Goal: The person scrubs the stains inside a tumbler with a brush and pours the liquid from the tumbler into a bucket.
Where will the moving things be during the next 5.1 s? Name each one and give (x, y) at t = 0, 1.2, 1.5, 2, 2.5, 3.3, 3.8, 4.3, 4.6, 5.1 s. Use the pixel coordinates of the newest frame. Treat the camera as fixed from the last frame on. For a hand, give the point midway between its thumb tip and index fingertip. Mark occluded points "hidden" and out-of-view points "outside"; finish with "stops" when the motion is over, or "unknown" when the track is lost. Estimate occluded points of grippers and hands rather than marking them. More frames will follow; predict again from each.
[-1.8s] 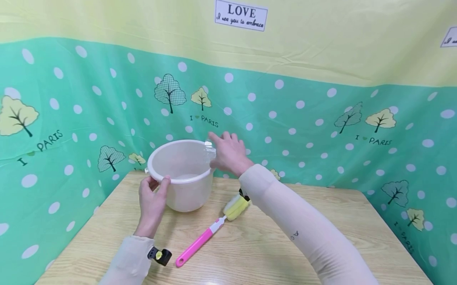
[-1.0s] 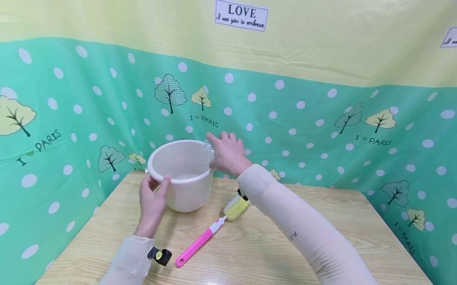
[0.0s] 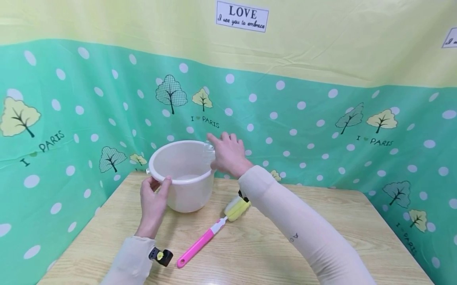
clear glass tumbler: (210, 152) (222, 151) (224, 151) (230, 157) (238, 162) (250, 170) (258, 175) (264, 179) (268, 182) (273, 185)
right hand: (206, 150) (219, 151) (222, 150) (227, 155) (235, 159) (248, 166) (257, 172) (263, 176) (267, 178) (271, 181)

